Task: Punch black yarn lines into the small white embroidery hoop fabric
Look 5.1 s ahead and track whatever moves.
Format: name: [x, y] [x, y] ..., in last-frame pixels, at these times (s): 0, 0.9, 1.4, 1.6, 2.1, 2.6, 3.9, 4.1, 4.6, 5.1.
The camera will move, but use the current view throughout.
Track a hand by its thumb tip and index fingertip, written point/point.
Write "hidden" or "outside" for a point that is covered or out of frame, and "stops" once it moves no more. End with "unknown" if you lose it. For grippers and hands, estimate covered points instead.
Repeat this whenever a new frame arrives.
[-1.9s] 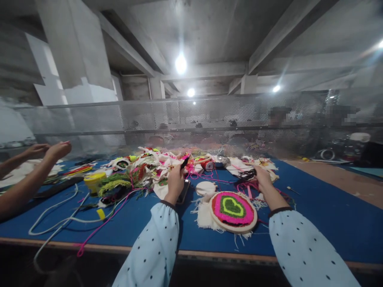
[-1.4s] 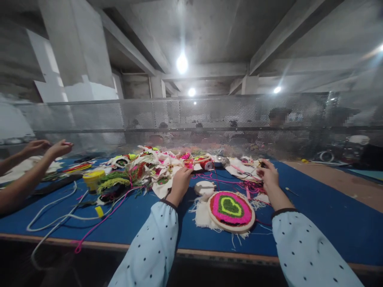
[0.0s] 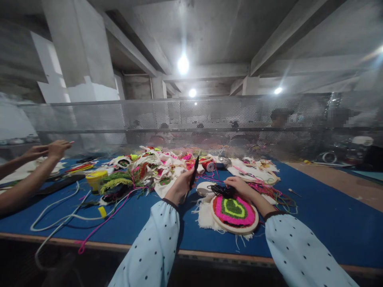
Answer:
black punch needle: [195, 170] [184, 167] [190, 165] [194, 175] [194, 162] [168, 165] [204, 176] [197, 177] [194, 168] [184, 166]
black yarn bundle: [223, 191] [242, 185] [234, 184] [240, 187] [242, 185] [243, 186] [238, 184] [234, 184] [238, 186] [237, 186]
left hand: [196, 169]/[197, 173] [185, 162]/[187, 163] [195, 167]/[196, 168] [197, 178]/[197, 175] [196, 166]/[195, 172] [170, 160]/[171, 163] [203, 180]/[203, 177] [198, 179]/[199, 177] [197, 172]/[195, 173] [186, 165]/[185, 168]
right hand: [224, 182]/[228, 187] [234, 174]/[236, 166] [229, 170]/[231, 175] [251, 163]/[255, 169] [258, 164]/[262, 169] [272, 171]/[275, 173] [218, 186]/[218, 186] [234, 171]/[238, 175] [239, 168]/[244, 173] [235, 172]/[239, 175]

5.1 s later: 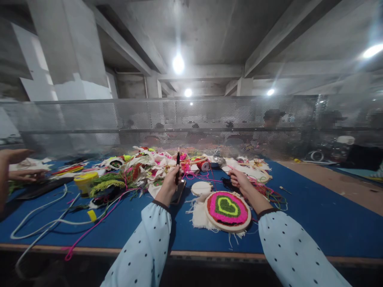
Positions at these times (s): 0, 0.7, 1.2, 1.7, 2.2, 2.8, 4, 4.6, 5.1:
black punch needle: [178, 167] [169, 166] [193, 172] [199, 170] [206, 174] [198, 175] [204, 179] [171, 168] [184, 170]
left hand: [181, 165]/[180, 169] [174, 163]/[174, 166] [194, 175]/[194, 172] [199, 176]/[198, 173] [203, 179]/[203, 176] [201, 179]/[199, 177] [205, 185]/[202, 181] [176, 163]/[177, 167] [184, 172]/[185, 170]
right hand: [228, 172]/[232, 174] [251, 169]/[254, 168] unknown

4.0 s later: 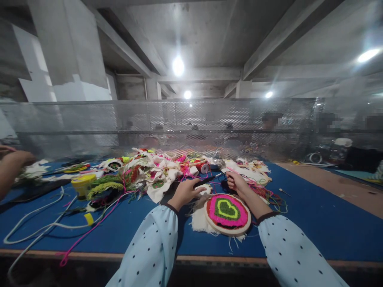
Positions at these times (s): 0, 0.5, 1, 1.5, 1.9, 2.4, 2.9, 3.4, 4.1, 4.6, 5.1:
black punch needle: [203, 181] [170, 170] [183, 171] [196, 174] [163, 169] [185, 175] [196, 174] [194, 183] [193, 167] [189, 176] [185, 165]
left hand: [205, 187]/[202, 183] [175, 165]/[177, 169] [184, 174]/[184, 172] [198, 177]/[198, 175] [167, 166]/[170, 167] [184, 177]/[186, 174] [195, 178]/[195, 179] [200, 178]/[197, 186] [193, 175]/[193, 173] [192, 178]/[192, 179] [189, 170]/[185, 174]
right hand: [225, 170]/[230, 177] [234, 166]/[241, 172] [278, 173]/[274, 172] [209, 187]/[205, 184] [227, 172]/[232, 175] [270, 170]/[273, 173] [214, 178]/[215, 185] [237, 163]/[242, 171] [233, 168]/[234, 168] [238, 168]/[242, 173] [237, 171]/[240, 176]

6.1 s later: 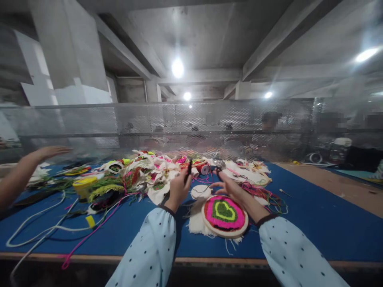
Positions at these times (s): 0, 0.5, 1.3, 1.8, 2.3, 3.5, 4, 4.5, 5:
black punch needle: [189, 170] [192, 177] [192, 185] [166, 170] [183, 167] [195, 176] [203, 179] [204, 181] [204, 176]
black yarn bundle: [229, 183] [228, 186] [235, 187] [236, 187] [237, 188] [234, 185] [214, 182] [214, 189] [224, 186]
left hand: [192, 174]/[191, 172] [193, 181]/[195, 178] [197, 186]/[195, 190] [166, 167]/[167, 169] [186, 171]/[186, 170] [193, 179]/[193, 176] [202, 183]/[203, 179] [203, 185]/[203, 181] [199, 180]/[201, 179]
right hand: [219, 172]/[213, 173] [233, 166]/[235, 173] [245, 164]/[249, 173] [251, 166]/[253, 173] [250, 169]/[253, 172] [241, 168]/[246, 173] [214, 190]/[211, 179] [216, 180]/[220, 184] [222, 172]/[226, 178]

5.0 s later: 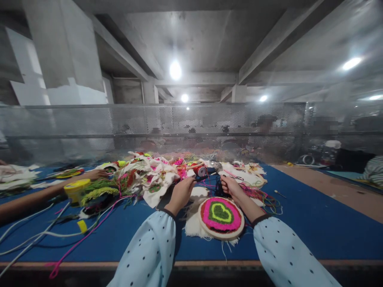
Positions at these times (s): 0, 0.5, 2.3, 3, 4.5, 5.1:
black punch needle: [200, 178] [183, 173] [188, 182] [190, 179] [191, 191] [169, 172]
black yarn bundle: [220, 188] [224, 189] [213, 179] [216, 190] [232, 188] [233, 188]
left hand: [196, 182]/[198, 181] [190, 175]/[189, 175] [191, 181]/[193, 181] [192, 185]/[192, 184] [195, 192]/[192, 193] [173, 170]/[175, 174]
right hand: [219, 174]/[223, 180] [223, 173]/[226, 178] [210, 185]/[207, 177] [214, 185]/[214, 188] [243, 176]/[243, 176] [246, 176]/[244, 174]

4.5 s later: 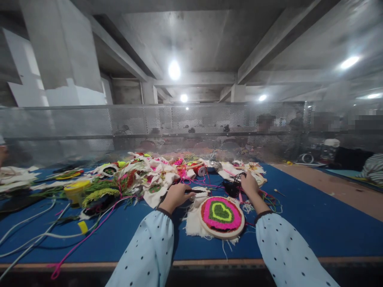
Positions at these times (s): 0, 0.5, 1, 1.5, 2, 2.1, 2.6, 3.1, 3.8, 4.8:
black punch needle: [191, 191] [170, 172] [164, 171] [193, 179] [177, 175] [178, 175] [192, 183] [193, 182] [194, 179] [202, 180]
black yarn bundle: [232, 187] [234, 187] [235, 188] [229, 187] [215, 190] [215, 190] [229, 186] [234, 188] [216, 187] [222, 189]
left hand: [196, 192]/[192, 193] [173, 170]/[176, 174] [168, 167]/[170, 170] [195, 175]/[198, 175] [180, 170]/[180, 175] [182, 170]/[182, 175] [194, 186]/[192, 184] [192, 186]/[194, 182] [194, 182]/[193, 178] [196, 185]/[198, 182]
right hand: [243, 175]/[242, 175] [246, 175]/[244, 174] [255, 172]/[256, 171] [211, 177]/[204, 185] [210, 181]/[211, 187] [211, 179]/[213, 185] [239, 168]/[242, 172] [243, 169]/[243, 170] [213, 180]/[211, 180] [218, 179]/[219, 181]

